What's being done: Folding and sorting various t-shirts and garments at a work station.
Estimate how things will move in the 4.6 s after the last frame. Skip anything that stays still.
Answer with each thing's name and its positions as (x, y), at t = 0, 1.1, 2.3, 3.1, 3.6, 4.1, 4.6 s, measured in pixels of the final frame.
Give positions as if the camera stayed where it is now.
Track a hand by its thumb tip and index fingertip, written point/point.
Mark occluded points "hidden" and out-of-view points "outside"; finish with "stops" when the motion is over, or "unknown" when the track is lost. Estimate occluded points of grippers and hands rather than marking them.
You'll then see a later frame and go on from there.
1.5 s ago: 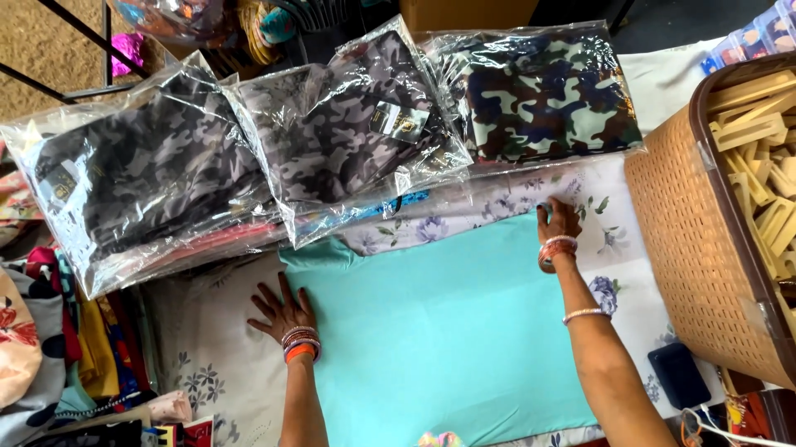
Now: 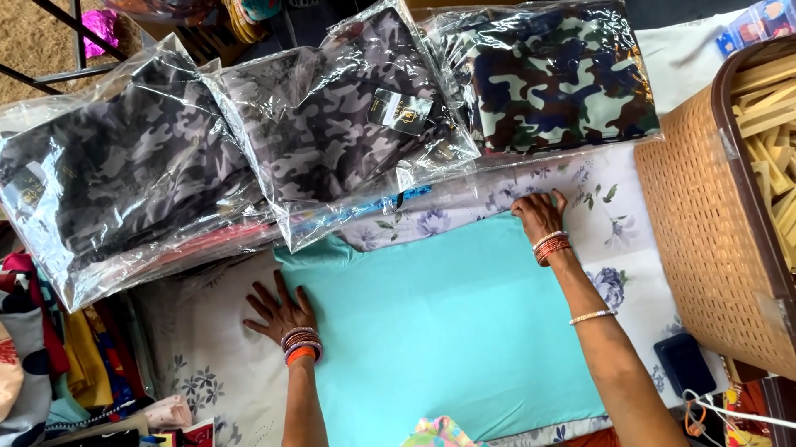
turquoise t-shirt: (442, 333) (433, 322) (446, 322) (446, 332) (448, 320) (463, 334) (453, 336)
left hand: (298, 288)/(275, 273) (299, 284)/(277, 270) (410, 406)/(387, 383) outside outside outside outside
right hand: (516, 210)/(515, 207) (535, 213)/(564, 192) (495, 389)/(511, 353) (554, 408)/(568, 374) (562, 418)/(575, 377) (541, 426)/(545, 387) (541, 424)/(539, 392)

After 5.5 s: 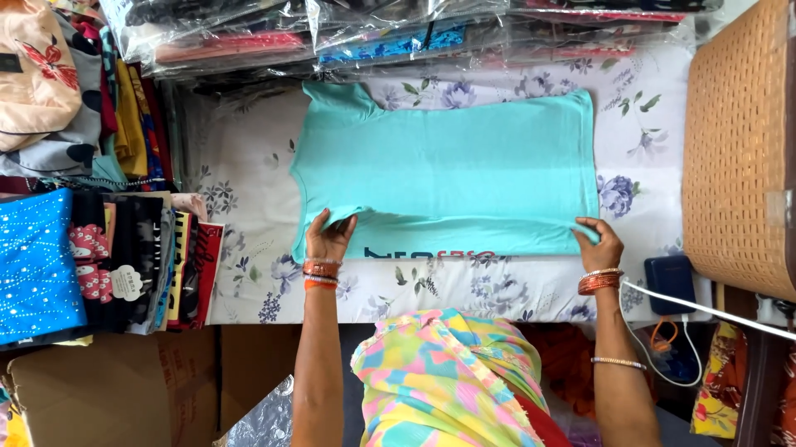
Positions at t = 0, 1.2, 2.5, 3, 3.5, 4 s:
turquoise t-shirt: (445, 184) (441, 179) (448, 208) stops
left hand: (325, 211)/(330, 210) (298, 243)/(295, 242) (337, 262)/(325, 247) (379, 263)/(360, 237) (360, 261)/(336, 240) (409, 251)/(409, 239)
right hand: (574, 228)/(581, 219) (584, 246)/(604, 232) (545, 261)/(562, 244) (511, 268)/(528, 237) (520, 259)/(550, 234) (517, 260)/(537, 230)

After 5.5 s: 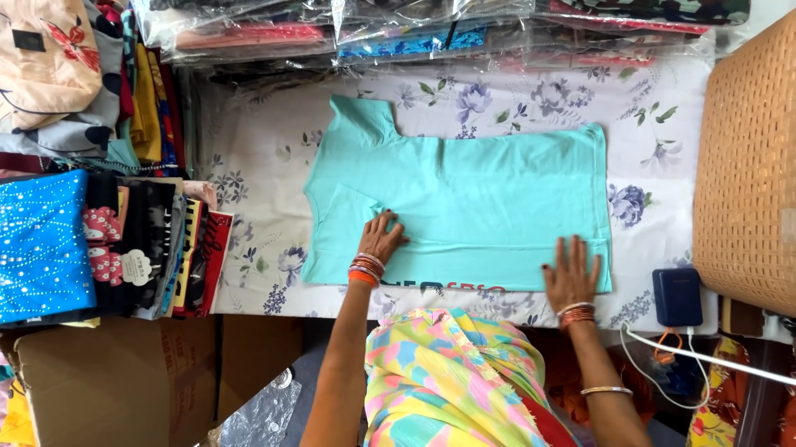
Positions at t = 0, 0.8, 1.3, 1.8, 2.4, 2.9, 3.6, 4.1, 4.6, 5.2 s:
turquoise t-shirt: (458, 211) (458, 216) (457, 218) (450, 211) (462, 214) (468, 225) (469, 225) (457, 242) stops
left hand: (409, 238)/(400, 230) (404, 245)/(407, 234) (356, 245)/(334, 224) (398, 234)/(384, 206) (377, 225)/(362, 204) (361, 158)/(347, 129) (364, 130)/(355, 118) (333, 230)/(335, 222) (318, 251)/(329, 241) (315, 194)/(308, 181)
right hand: (537, 265)/(553, 236) (488, 274)/(502, 244) (589, 271)/(622, 251) (498, 259)/(519, 231) (567, 244)/(600, 226) (598, 181)/(590, 139) (586, 164)/(586, 152) (586, 226)/(582, 211) (570, 231)/(578, 222) (572, 242)/(571, 230)

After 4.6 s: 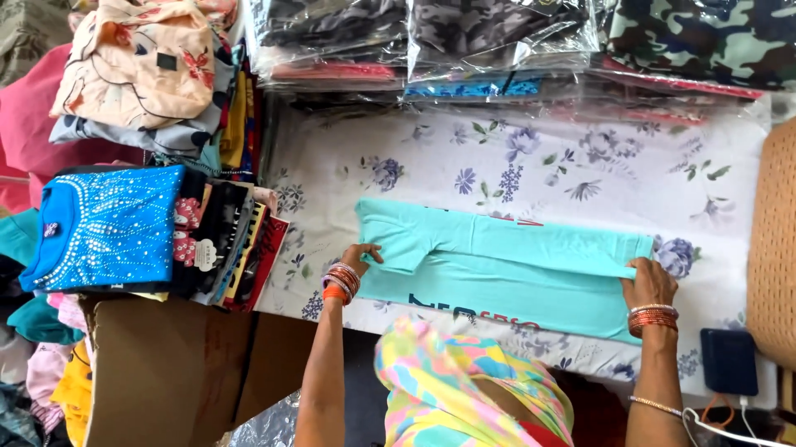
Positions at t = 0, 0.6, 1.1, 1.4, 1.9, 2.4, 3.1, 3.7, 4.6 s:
left hand: (367, 263)/(378, 255) (370, 210)/(366, 198) (381, 221)/(371, 199) (429, 274)/(417, 254) (417, 268)/(416, 264) (445, 237)/(440, 209) (440, 237)/(426, 207) (400, 216)/(385, 194) (431, 260)/(416, 229)
right hand: (621, 274)/(630, 267) (622, 286)/(622, 274) (633, 303)/(623, 276) (591, 274)/(596, 249) (554, 263)/(575, 236) (556, 252)/(574, 226) (516, 244)/(535, 218) (625, 247)/(658, 227) (617, 269)/(648, 250)

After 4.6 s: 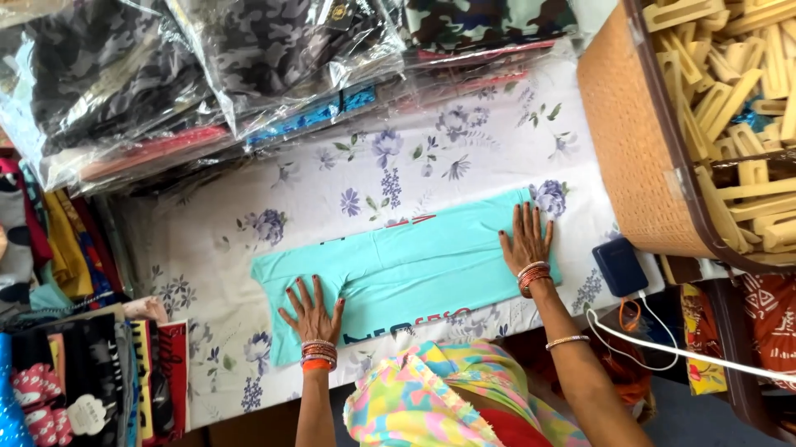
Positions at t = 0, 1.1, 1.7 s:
right hand: (502, 230)/(518, 202) (514, 202)/(521, 204) (455, 232)/(465, 200)

